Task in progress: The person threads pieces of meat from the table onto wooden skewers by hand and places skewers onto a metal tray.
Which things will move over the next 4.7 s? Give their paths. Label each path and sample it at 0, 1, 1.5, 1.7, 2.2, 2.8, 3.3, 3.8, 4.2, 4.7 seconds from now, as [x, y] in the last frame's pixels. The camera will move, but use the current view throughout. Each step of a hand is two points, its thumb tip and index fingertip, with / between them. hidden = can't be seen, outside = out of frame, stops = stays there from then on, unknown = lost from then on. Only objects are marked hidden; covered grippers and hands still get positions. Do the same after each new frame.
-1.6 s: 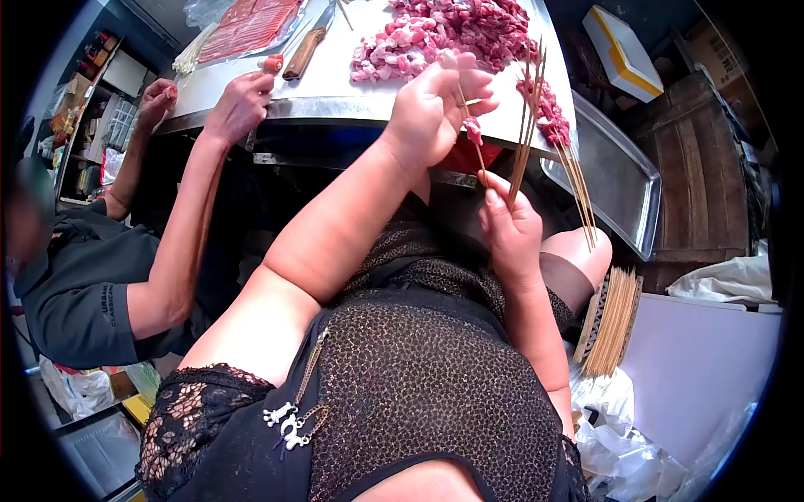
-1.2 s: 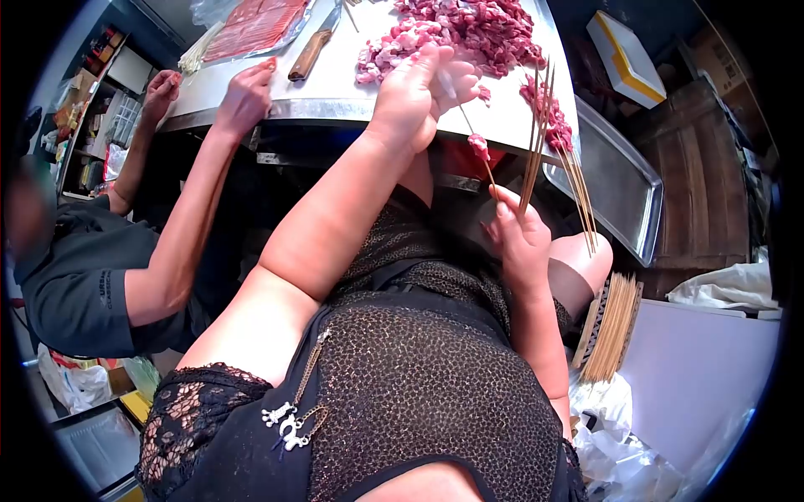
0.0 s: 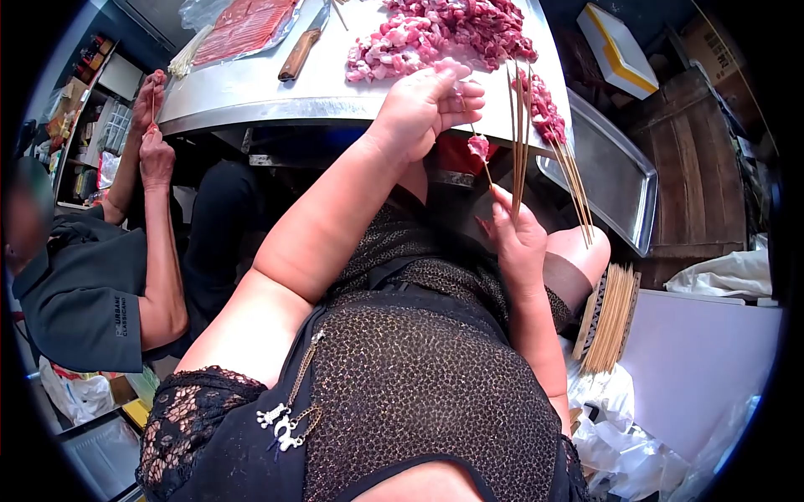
wooden skewer: [481, 151] [483, 147] [495, 151] [494, 153] [492, 152] [477, 146] [536, 129] [531, 135] [525, 140] [501, 145]
bunch of wooden skewers: [520, 143] [536, 137] [546, 138] [542, 138] [541, 142] [517, 131] [587, 129] [580, 137] [572, 141] [544, 146]
red and white meat piece: [479, 147] [480, 140] [492, 146] [491, 148] [490, 147] [475, 140] [536, 129] [531, 135] [525, 140] [500, 142]
pale pink meat piece: [457, 85] [459, 88] [464, 92] [467, 95] [465, 97] [468, 120] [531, 106] [526, 112] [517, 115] [492, 120]
pink meat piece: hidden hidden hidden hidden hidden hidden hidden [467, 38] [472, 57] [469, 67]
left hand: [449, 68]/[467, 74] [453, 65]/[461, 56] [457, 67]/[473, 68] [453, 71]/[476, 74] [450, 72]/[469, 74] [465, 98]/[480, 102] [464, 50]/[466, 45] [468, 38]/[467, 40] [471, 48]/[474, 52] [464, 52]/[465, 47]
right hand: [494, 208]/[492, 188] [502, 206]/[494, 186] [518, 209]/[512, 188] [516, 210]/[511, 190] [514, 213]/[509, 190] [497, 201]/[490, 184] [543, 193]/[538, 174] [539, 200]/[534, 181] [535, 203]/[528, 186] [521, 206]/[518, 186]

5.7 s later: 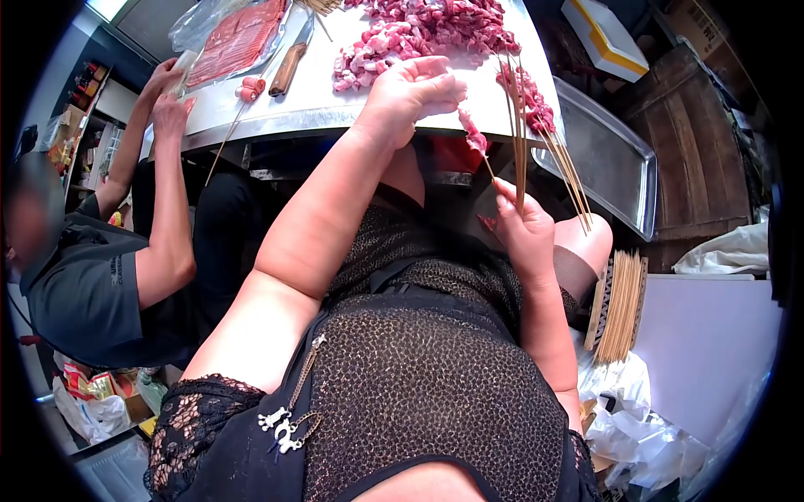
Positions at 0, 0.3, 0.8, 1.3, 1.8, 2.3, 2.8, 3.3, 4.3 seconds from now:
wooden skewer: [479, 144] [480, 146] [482, 149] [479, 145] [464, 142] [484, 138] [470, 146] [484, 141] [530, 144]
bunch of wooden skewers: [519, 133] [521, 135] [523, 138] [529, 134] [498, 133] [531, 135] [505, 128] [525, 132] [577, 92]
pink meat piece: [448, 83] [446, 81] [449, 81] [457, 88] [462, 100] [467, 111] [468, 101] [469, 91] hidden
left hand: [448, 73]/[447, 66] [438, 65]/[448, 69] [437, 76]/[455, 79] [456, 91]/[474, 95] [449, 73]/[465, 78] [447, 66]/[490, 94] [456, 74]/[475, 92] [493, 104]/[507, 112] [460, 76]/[457, 73]
right hand: [500, 201]/[495, 182] [502, 202]/[497, 184] [507, 202]/[502, 184] [497, 197]/[485, 181] [484, 201]/[477, 181] [502, 197]/[495, 177] [483, 200]/[474, 180] [495, 196]/[489, 176] [562, 176]/[556, 162]

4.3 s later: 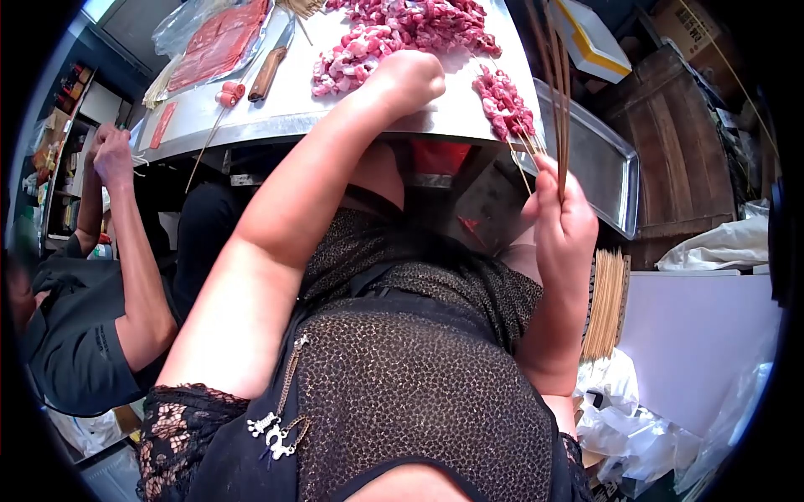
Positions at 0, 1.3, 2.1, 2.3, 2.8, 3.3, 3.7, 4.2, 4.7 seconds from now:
wooden skewer: hidden [448, 144] [434, 147] [432, 148] [444, 130] [444, 131] [419, 123] [427, 125] [424, 132]
bunch of wooden skewers: [558, 95] [492, 138] [480, 142] [473, 143] [486, 125] [487, 126] [452, 107] [460, 112] [457, 119]
red meat piece: hidden [407, 85] [407, 91] [406, 94] [440, 126] [443, 131] [416, 119] [426, 122] [422, 131]
left hand: [439, 80]/[437, 76] [410, 85]/[415, 71] [400, 83]/[424, 85] [398, 87]/[422, 89] [446, 137]/[458, 139] [375, 99]/[371, 91] [367, 67]/[381, 76] [369, 71]/[382, 81] [381, 72]/[382, 70]
right hand: [542, 180]/[535, 166] [487, 207]/[484, 193] [462, 210]/[457, 197] [458, 209]/[456, 196] [465, 188]/[457, 179] [466, 192]/[459, 183] [449, 178]/[442, 171] [456, 179]/[449, 173] [454, 186]/[448, 178]

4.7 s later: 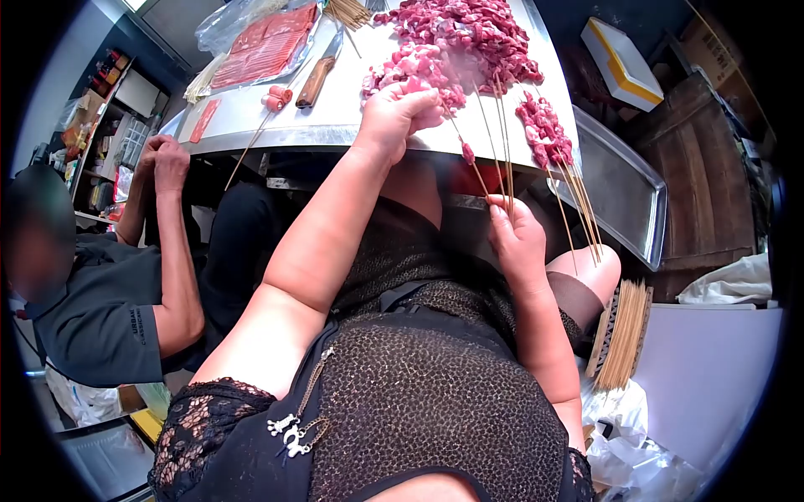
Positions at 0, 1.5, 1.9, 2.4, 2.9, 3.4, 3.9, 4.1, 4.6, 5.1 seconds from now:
wooden skewer: [469, 154] hidden [483, 146] [473, 158] [506, 146] [474, 158] [478, 164] [481, 162] [482, 163] [486, 171]
bunch of wooden skewers: [501, 144] hidden [523, 142] [511, 146] [545, 151] [514, 153] [519, 156] [523, 155] [519, 156] [524, 162]
red meat piece: [467, 153] hidden [483, 146] [471, 155] [506, 145] [473, 157] [478, 164] [481, 162] [481, 162] [486, 171]
pale fatty meat piece: [438, 100] hidden [465, 96] [468, 134] [502, 128] [464, 140] [470, 147] [472, 145] [474, 144] [478, 155]
pink meat piece: hidden hidden hidden hidden hidden [446, 85] [454, 98] [456, 99] [465, 105] [465, 120]
left hand: [431, 92]/[432, 90] [432, 100]/[419, 100] [446, 75]/[462, 74] [462, 110]/[477, 112] [426, 94]/[432, 86] [439, 72]/[453, 82] [449, 91]/[454, 85] [446, 91]/[452, 84] [463, 104]/[472, 98] [456, 106]/[473, 110]

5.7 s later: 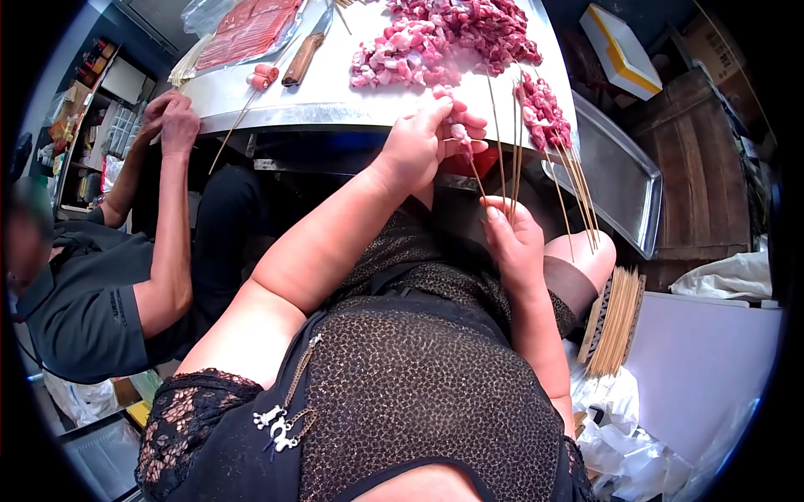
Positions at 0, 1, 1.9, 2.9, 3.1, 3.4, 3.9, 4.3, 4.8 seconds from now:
wooden skewer: [467, 151] [488, 143] [496, 141] [474, 147] [477, 147] [482, 148] [494, 153] [487, 155] [483, 150]
bunch of wooden skewers: hidden [528, 156] [540, 148] [517, 142] [518, 142] [524, 141] stops
red meat piece: hidden hidden [500, 161] [480, 164] [484, 163] [488, 162] [502, 170] [490, 171] [489, 172]
pink meat piece: [447, 103] [483, 113] [494, 123] [466, 128] [469, 125] [475, 129] [487, 136] [483, 142] [480, 138]
pink meat piece: hidden hidden [454, 48] [433, 54] [438, 56] [441, 60] [457, 65] [468, 73] [467, 89]
left hand: [447, 101]/[466, 109] [483, 111]/[494, 119] [450, 60]/[451, 58] [439, 55]/[452, 59] [443, 59]/[455, 63] [450, 67]/[463, 70] [458, 72]/[477, 78] [470, 84]/[489, 89] [462, 74]/[476, 74]

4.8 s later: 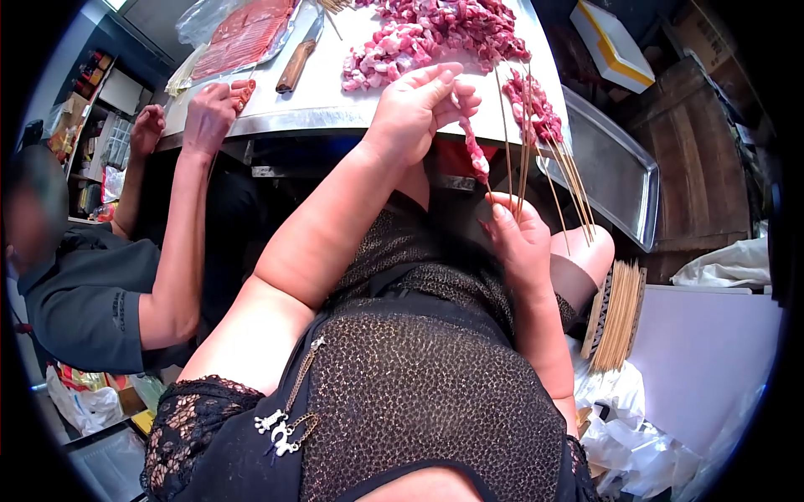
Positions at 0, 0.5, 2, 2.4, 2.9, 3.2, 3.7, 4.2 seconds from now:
wooden skewer: [474, 147] [483, 151] [478, 154] [478, 156] [465, 153] [575, 101] [546, 140] hidden
bunch of wooden skewers: [520, 137] [524, 142] [515, 145] [516, 145] [488, 136] [601, 94] [540, 94] [505, 120]
pink meat piece: [455, 88] [469, 101] [462, 108] [468, 136] [525, 80] [559, 48] hidden hidden
left hand: [448, 73]/[463, 72] [456, 84]/[476, 89] [446, 85]/[468, 89] [470, 111]/[485, 117] [473, 109]/[483, 103] [414, 25]/[429, 25] [435, 77]/[423, 73] [406, 47]/[427, 59]
right hand: [497, 207]/[489, 196] [503, 207]/[497, 197] [499, 213]/[495, 196] [501, 213]/[496, 200] [481, 212]/[476, 198] [581, 162]/[582, 144] [538, 170]/[525, 167] [502, 184]/[497, 181]

